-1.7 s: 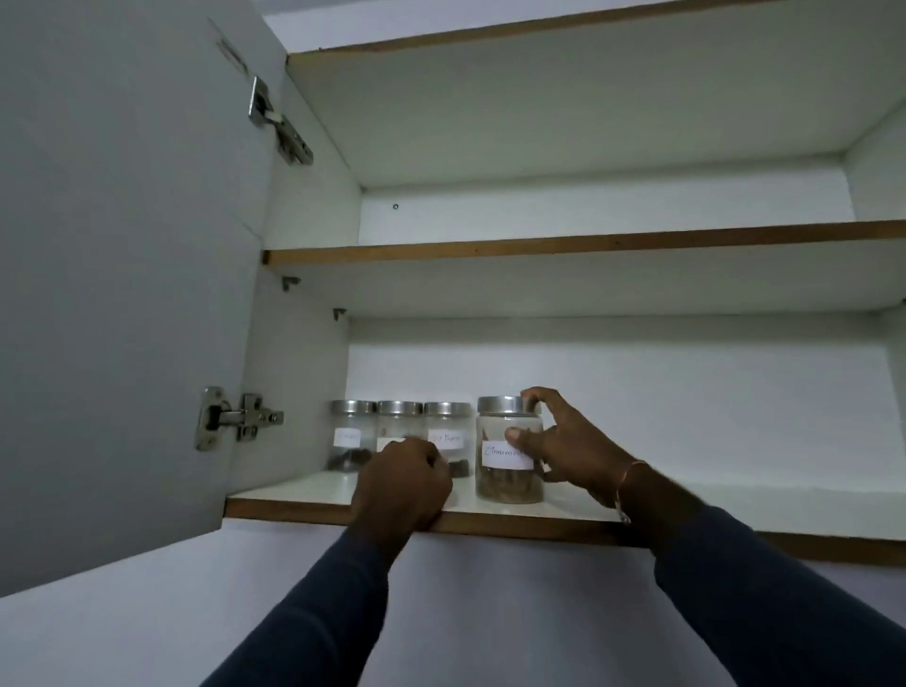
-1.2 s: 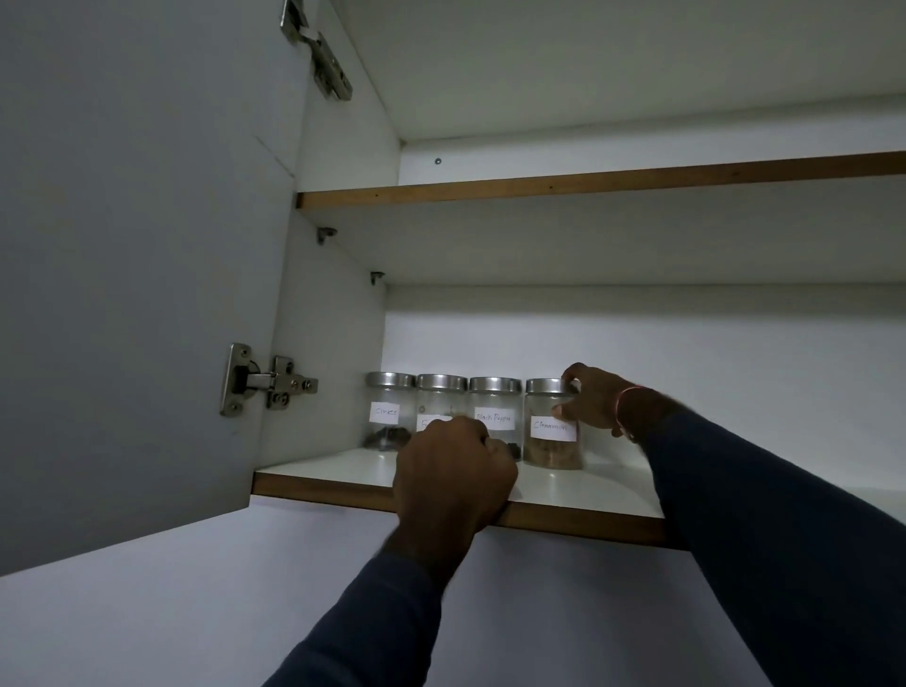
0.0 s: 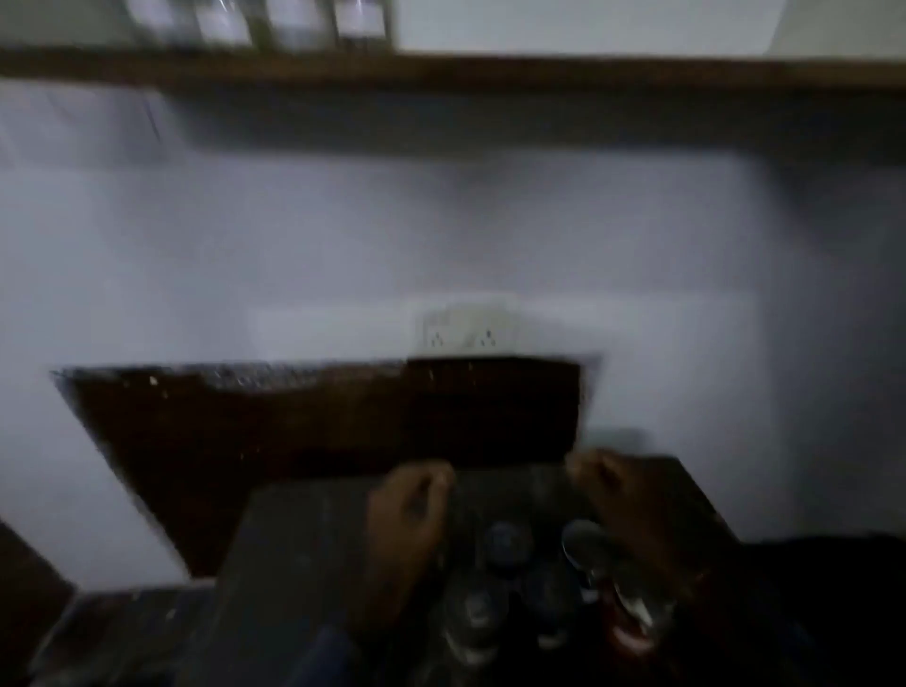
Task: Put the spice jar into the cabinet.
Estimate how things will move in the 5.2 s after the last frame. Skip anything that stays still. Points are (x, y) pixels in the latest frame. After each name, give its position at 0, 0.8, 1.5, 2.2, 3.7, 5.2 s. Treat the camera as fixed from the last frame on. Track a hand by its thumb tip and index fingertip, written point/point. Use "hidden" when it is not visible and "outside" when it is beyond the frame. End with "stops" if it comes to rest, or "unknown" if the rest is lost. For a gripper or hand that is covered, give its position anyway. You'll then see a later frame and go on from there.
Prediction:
steel-lidded jar of brown powder: (585, 552) (585, 552) (559, 510) (521, 572) outside outside
left hand: (438, 474)/(448, 474) (525, 660)/(539, 652) (512, 545)/(513, 549) (510, 586)/(499, 575) outside outside/(318, 38)
right hand: (573, 467)/(562, 464) (597, 585)/(576, 505) (582, 495)/(577, 449) (527, 549)/(527, 513) outside outside

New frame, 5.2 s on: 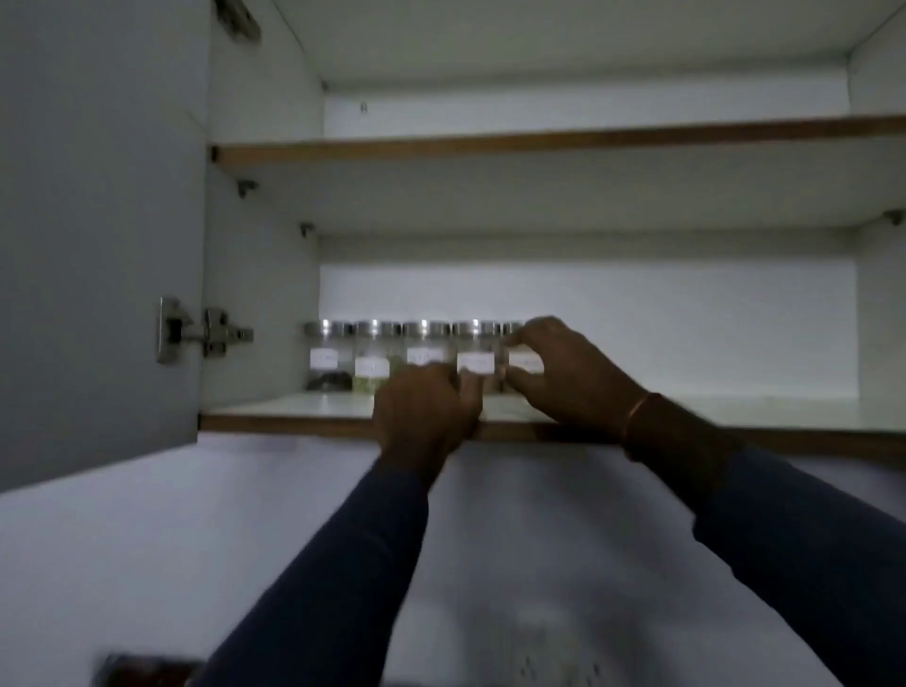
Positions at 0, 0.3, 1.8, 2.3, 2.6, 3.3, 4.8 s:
left hand: (468, 365)/(452, 406) outside outside outside outside outside outside
right hand: (503, 370)/(509, 343) outside outside outside outside outside outside

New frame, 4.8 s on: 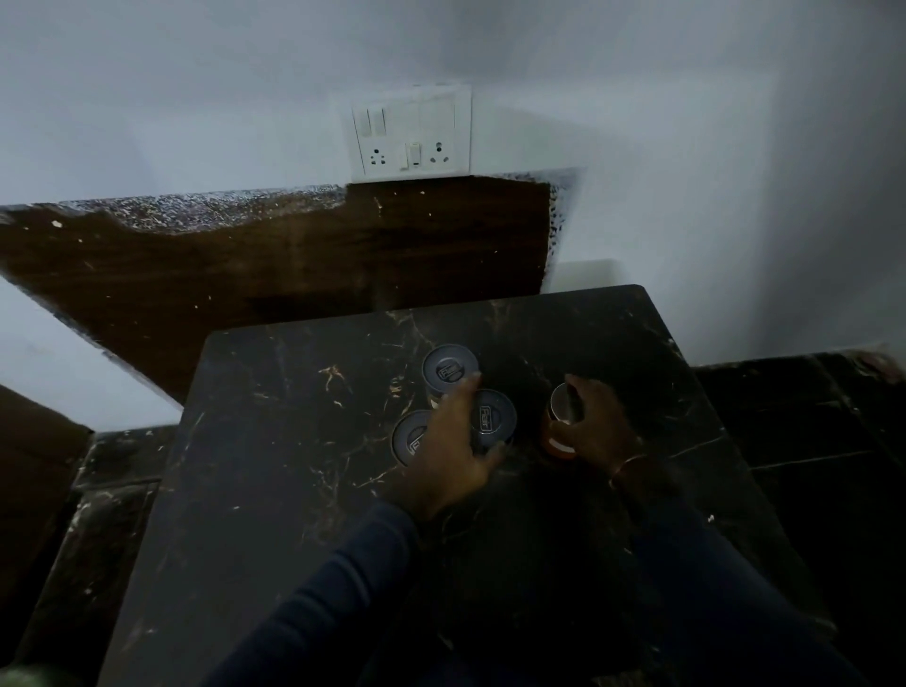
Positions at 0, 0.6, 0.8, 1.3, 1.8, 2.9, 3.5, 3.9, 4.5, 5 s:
steel-lidded red chilli powder jar: (565, 422) (504, 385) (479, 379) (317, 125) hidden outside outside stops
left hand: (504, 444)/(477, 375) (520, 448)/(482, 373) (494, 438)/(451, 365) (332, 220)/(262, 106) outside outside outside (367, 275)/(372, 273) (424, 468)/(397, 422) (417, 442)/(389, 384)
right hand: (549, 430)/(569, 380) (497, 327)/(501, 314) (483, 322)/(493, 295) (317, 138)/(348, 45) unknown

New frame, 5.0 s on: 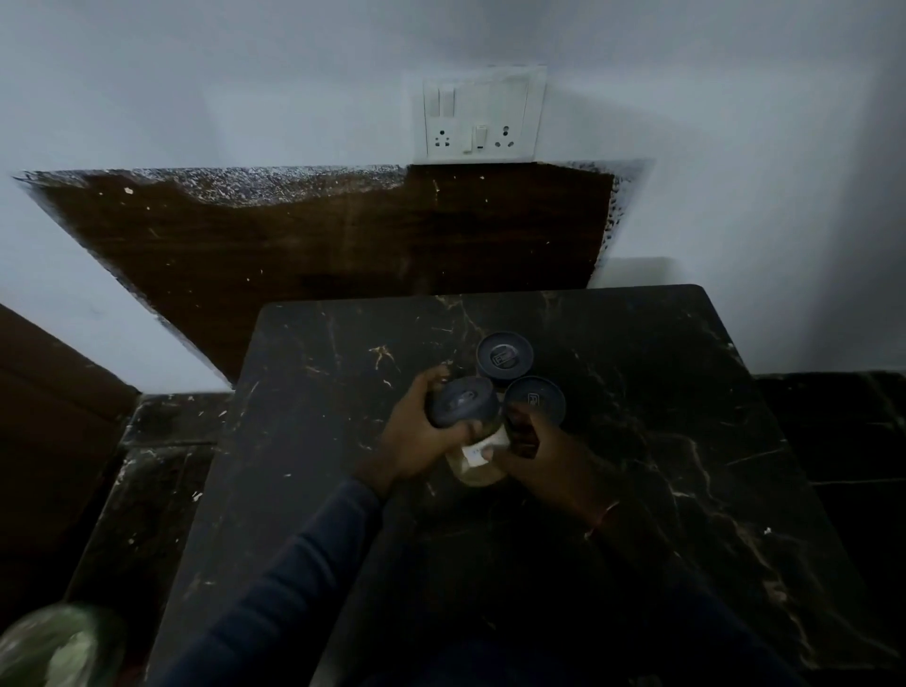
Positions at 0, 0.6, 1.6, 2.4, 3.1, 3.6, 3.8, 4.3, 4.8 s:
grey-lidded garam masala jar: (470, 429) (467, 398) outside outside outside outside outside hidden hidden
left hand: (481, 429)/(450, 369) (418, 349)/(453, 352) outside outside outside outside outside outside (496, 447)/(497, 426)
right hand: (484, 448)/(497, 403) (477, 408)/(470, 388) outside outside outside outside outside outside (505, 421)/(524, 385)

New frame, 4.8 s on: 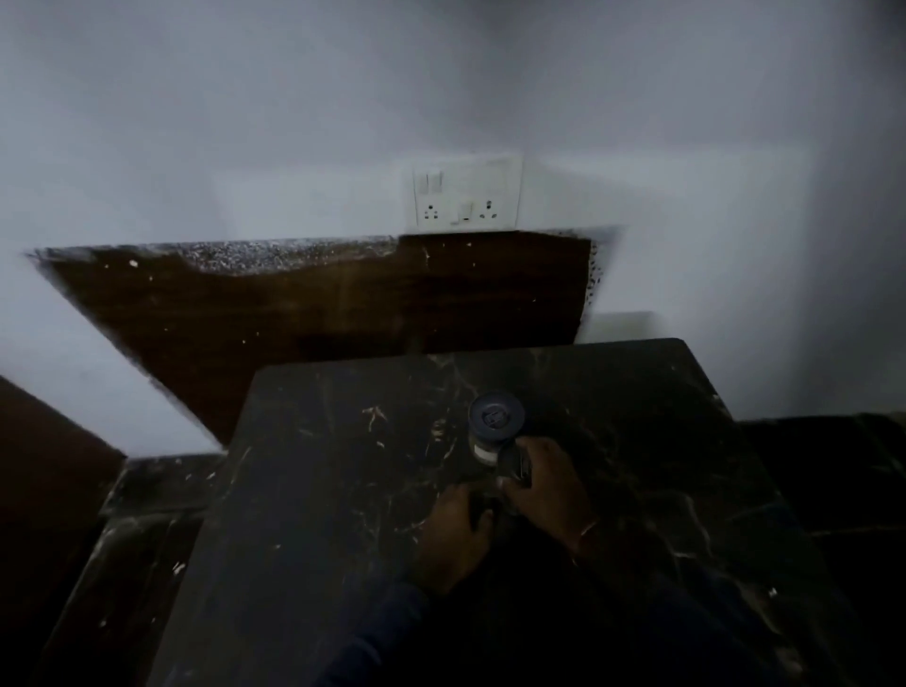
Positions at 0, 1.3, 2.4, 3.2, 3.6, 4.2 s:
grey-lidded coriander powder jar: (495, 426) (432, 411) (445, 392) (465, 379) (521, 120) outside
left hand: (491, 510)/(491, 488) (381, 403)/(451, 401) (404, 396)/(444, 386) (439, 392)/(439, 379) (467, 133)/(461, 108) outside
right hand: (499, 482)/(516, 444) (460, 405)/(437, 327) (468, 358)/(459, 342) (497, 349)/(492, 314) (623, 45)/(572, 12) outside

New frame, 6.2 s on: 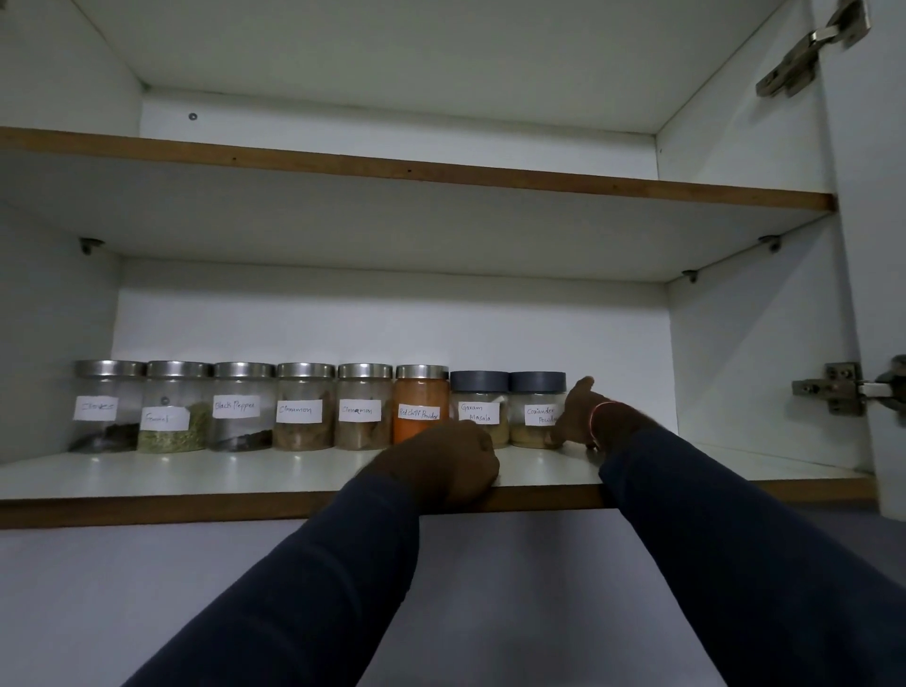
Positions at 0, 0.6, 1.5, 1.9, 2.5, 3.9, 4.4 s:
grey-lidded black pepper jar: hidden hidden outside outside outside (642, 414) (609, 412)
left hand: (494, 455)/(491, 458) (526, 544)/(522, 534) unknown
right hand: (548, 438)/(590, 376) (568, 514)/(577, 476) unknown

